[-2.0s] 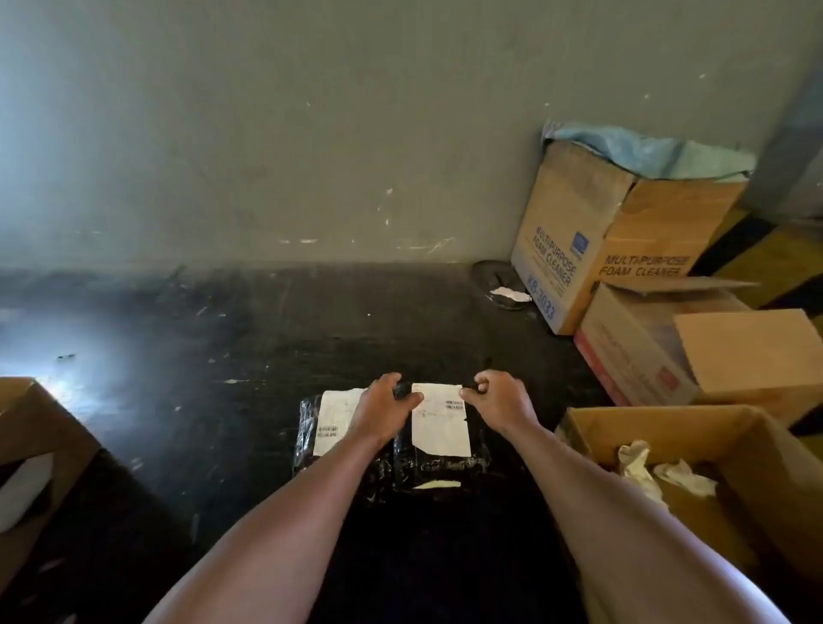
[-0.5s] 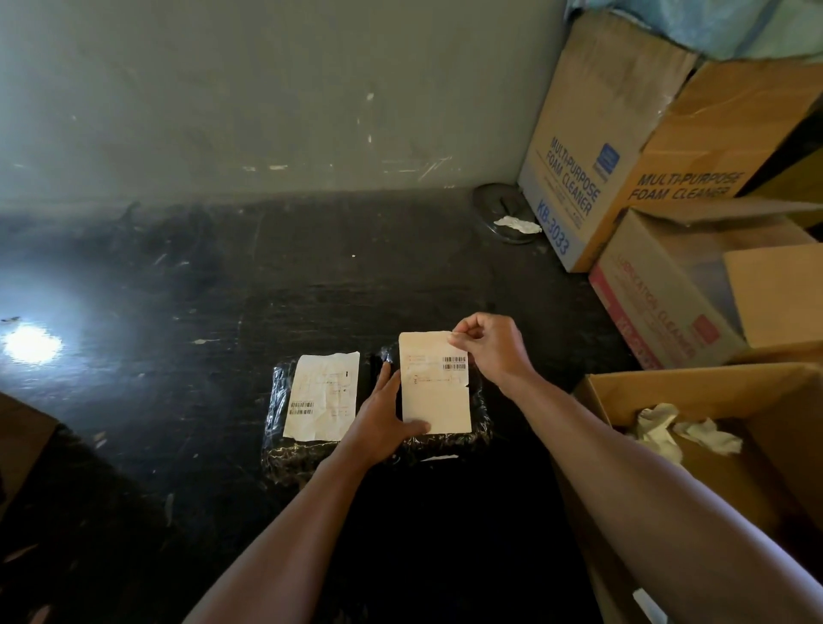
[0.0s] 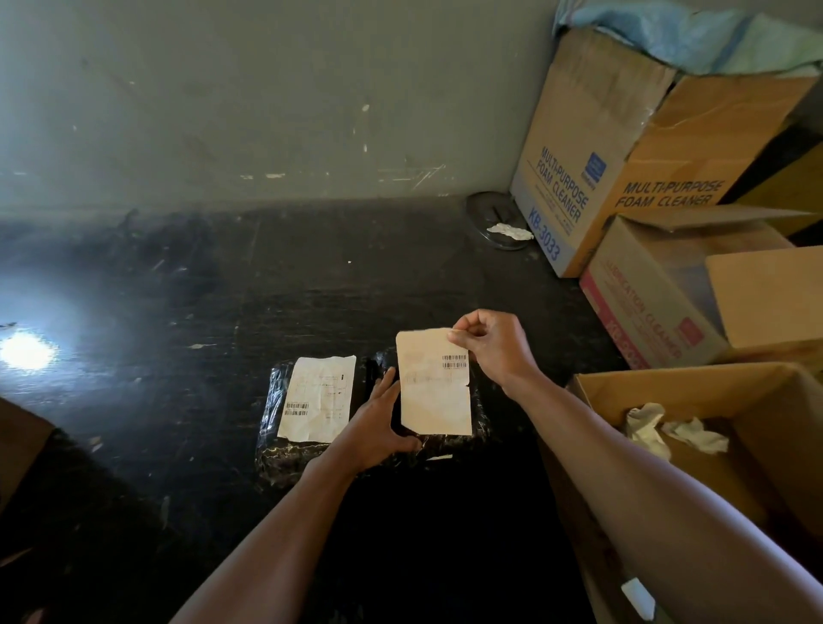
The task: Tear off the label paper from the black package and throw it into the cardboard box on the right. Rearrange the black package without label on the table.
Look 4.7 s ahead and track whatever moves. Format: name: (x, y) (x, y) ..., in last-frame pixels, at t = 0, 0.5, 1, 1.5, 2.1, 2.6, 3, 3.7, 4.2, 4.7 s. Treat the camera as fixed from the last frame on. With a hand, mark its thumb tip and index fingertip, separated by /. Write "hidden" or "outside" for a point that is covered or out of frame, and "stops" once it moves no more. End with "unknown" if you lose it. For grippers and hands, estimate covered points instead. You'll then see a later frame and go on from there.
white barcode label: (435, 382) (508, 355) (630, 395) (735, 478) (713, 507) (713, 520) (705, 542) stops
black plastic-wrapped package: (431, 401) (431, 401) (431, 401) (431, 401) (431, 401) (431, 401) (431, 401) (433, 394) (429, 394) (441, 488)
left hand: (423, 446)/(412, 368) (422, 444)/(395, 372) (419, 447)/(405, 382) (694, 550)/(645, 428) (707, 600)/(638, 447) (706, 600)/(637, 441) (604, 495)/(536, 388) (431, 428)/(401, 392) (427, 435)/(382, 385) (426, 543)/(390, 483)
right hand: (453, 335)/(455, 331) (541, 311)/(549, 305) (695, 369)/(698, 366) (813, 459)/(820, 460) (772, 497)/(790, 492) (761, 480)/(797, 477) (683, 432)/(714, 415) (449, 402)/(479, 365) (443, 418)/(474, 370) (461, 534)/(495, 458)

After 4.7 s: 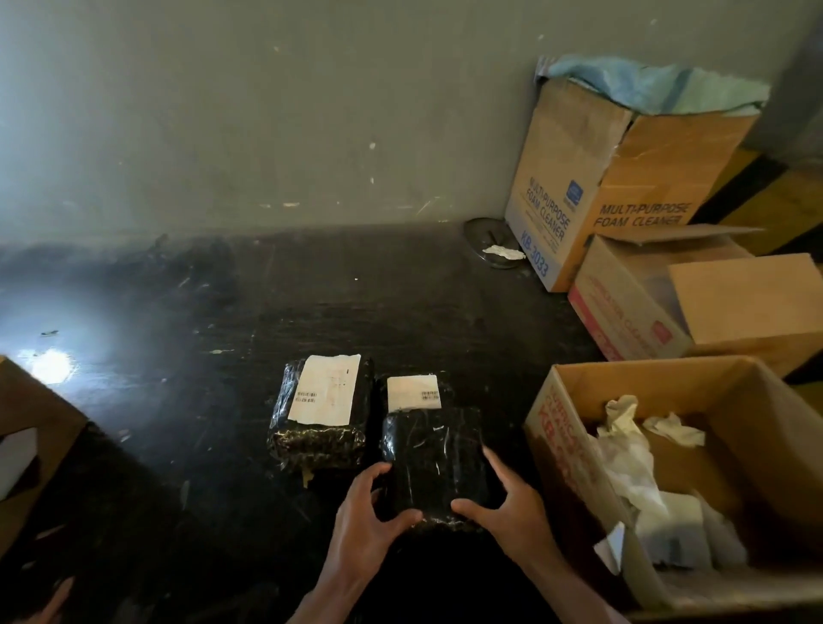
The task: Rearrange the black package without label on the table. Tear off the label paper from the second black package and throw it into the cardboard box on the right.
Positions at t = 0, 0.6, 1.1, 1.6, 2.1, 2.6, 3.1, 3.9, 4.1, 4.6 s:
black plastic-wrapped package: (435, 466) (430, 518) (425, 524) (422, 513) stops
left hand: (419, 511)/(389, 461) (414, 574)/(380, 516) (407, 577)/(379, 520) (405, 564)/(376, 507) (407, 483)/(379, 451) (432, 442)/(393, 401) (421, 445)/(382, 399) (421, 432)/(384, 401) (419, 431)/(379, 401) (419, 432)/(391, 401)
right hand: (451, 500)/(483, 441) (447, 565)/(477, 498) (443, 568)/(472, 503) (440, 552)/(467, 489) (441, 491)/(466, 450) (438, 399)/(448, 377) (426, 386)/(431, 370) (423, 375)/(421, 371) (418, 379)/(416, 374) (421, 380)/(415, 379)

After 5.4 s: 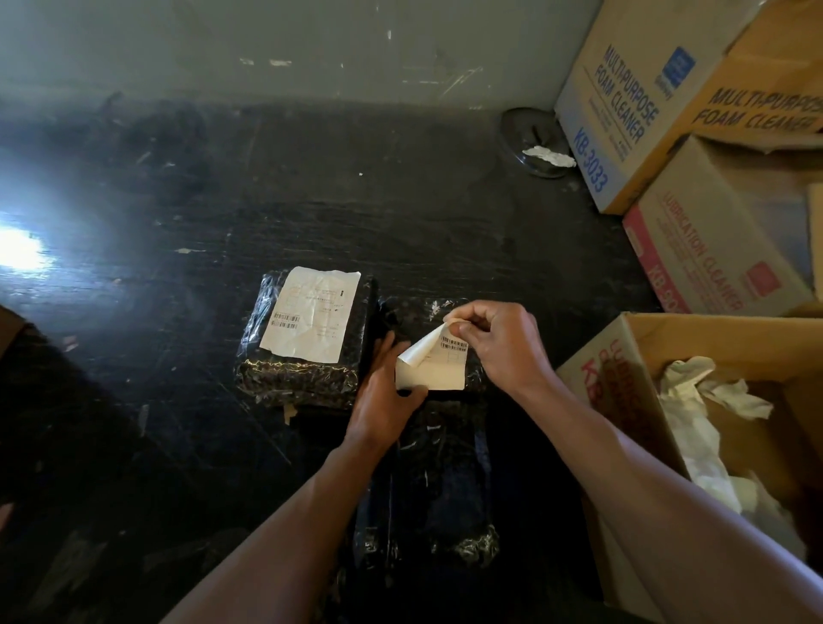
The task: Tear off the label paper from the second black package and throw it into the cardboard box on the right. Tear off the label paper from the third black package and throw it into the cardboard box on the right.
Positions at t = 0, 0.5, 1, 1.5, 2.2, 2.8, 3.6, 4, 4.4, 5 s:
white barcode label with handwriting: (435, 362) (444, 360) (500, 288) (699, 324) (692, 445) (739, 464) (807, 490) stops
left hand: (426, 388)/(402, 336) (429, 391)/(404, 340) (430, 396)/(406, 343) (565, 383)/(531, 320) (765, 561)/(678, 389) (740, 516)/(653, 369) (334, 337)/(278, 300) (299, 338)/(239, 295) (307, 334)/(254, 288) (305, 339)/(253, 288)
right hand: (455, 323)/(447, 315) (465, 326)/(456, 319) (542, 251)/(537, 236) (784, 306)/(782, 296) (772, 475)/(780, 463) (775, 425)/(800, 419) (438, 301)/(462, 277) (350, 288)/(369, 266) (331, 278)/(350, 263) (333, 279)/(336, 275)

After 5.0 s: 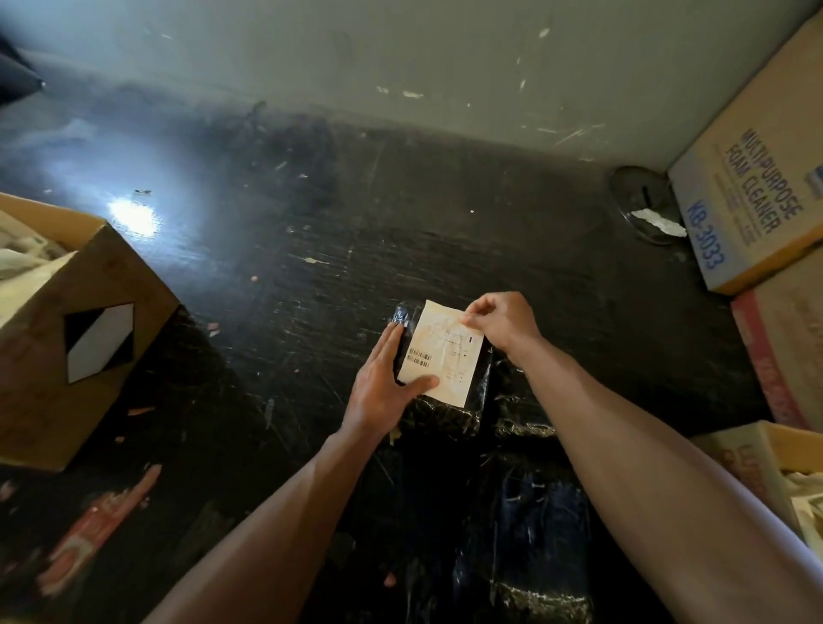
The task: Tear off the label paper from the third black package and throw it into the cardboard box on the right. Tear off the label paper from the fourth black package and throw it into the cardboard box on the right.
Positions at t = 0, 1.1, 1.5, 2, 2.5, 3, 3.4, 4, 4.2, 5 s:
wrinkled white barcode label: (442, 354) (437, 364) (502, 362) outside outside outside outside outside outside hidden
left hand: (439, 378)/(394, 320) (416, 402)/(410, 331) (419, 400)/(407, 331) (595, 422)/(580, 364) outside outside/(814, 517) outside/(816, 518) (520, 430)/(477, 365) (433, 394)/(398, 340) (413, 381)/(388, 332)
right hand: (462, 322)/(465, 319) (473, 333)/(475, 330) (554, 327)/(556, 321) outside outside outside outside (695, 426)/(735, 402) (568, 391)/(609, 368) (449, 395)/(495, 369)

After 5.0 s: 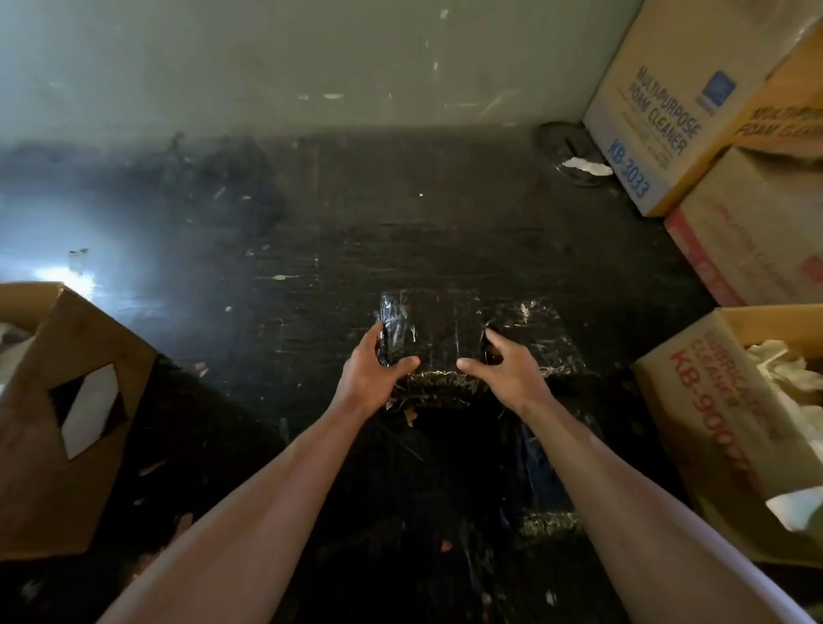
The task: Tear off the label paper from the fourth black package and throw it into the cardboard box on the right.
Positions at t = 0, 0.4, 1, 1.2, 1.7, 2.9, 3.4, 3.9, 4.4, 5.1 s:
black plastic-wrapped package: (432, 340) (438, 409) (434, 478) stops
white barcode label: hidden (432, 346) (432, 346) (432, 346) (432, 346) (428, 347) (430, 351) (433, 352) (444, 301) (644, 344)
left hand: (418, 359)/(380, 322) (422, 440)/(381, 394) (419, 515)/(381, 470) (417, 484)/(381, 446) (425, 388)/(386, 351) (429, 372)/(381, 326) (429, 373)/(386, 328) (426, 384)/(403, 333) (426, 393)/(401, 336) (479, 376)/(467, 335)
right hand: (454, 362)/(486, 330) (466, 441)/(497, 393) (467, 507)/(492, 455) (478, 479)/(497, 437) (465, 360)/(482, 332) (441, 313)/(441, 311) (442, 310)/(436, 312) (449, 314)/(445, 314) (466, 250)/(462, 250) (686, 305)/(685, 295)

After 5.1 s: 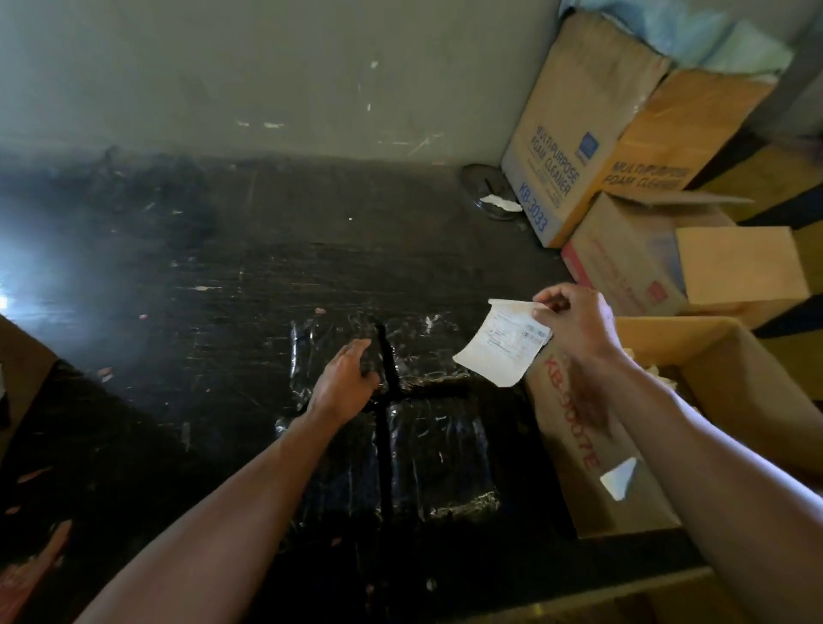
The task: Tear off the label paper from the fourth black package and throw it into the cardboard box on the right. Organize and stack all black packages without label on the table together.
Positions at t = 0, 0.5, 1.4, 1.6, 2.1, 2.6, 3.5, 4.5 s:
black plastic-wrapped package: (441, 458) (441, 458) (441, 458) (441, 458) (441, 458) (445, 451) (451, 372) (440, 332)
white barcode label: (504, 344) (668, 419) (668, 438) (689, 454) stops
left hand: (374, 375)/(367, 339) (640, 436)/(599, 372) (673, 474)/(606, 379) (662, 472)/(585, 386) (457, 440)/(409, 403) (448, 494)/(408, 440) (449, 402)/(402, 357) (406, 375)/(375, 343)
right hand: (534, 311)/(534, 302) (709, 386)/(715, 389) (710, 430)/(723, 432) (703, 418)/(714, 419) (538, 380)/(549, 355) (463, 473)/(487, 423) (473, 383)/(498, 346) (464, 355)/(489, 329)

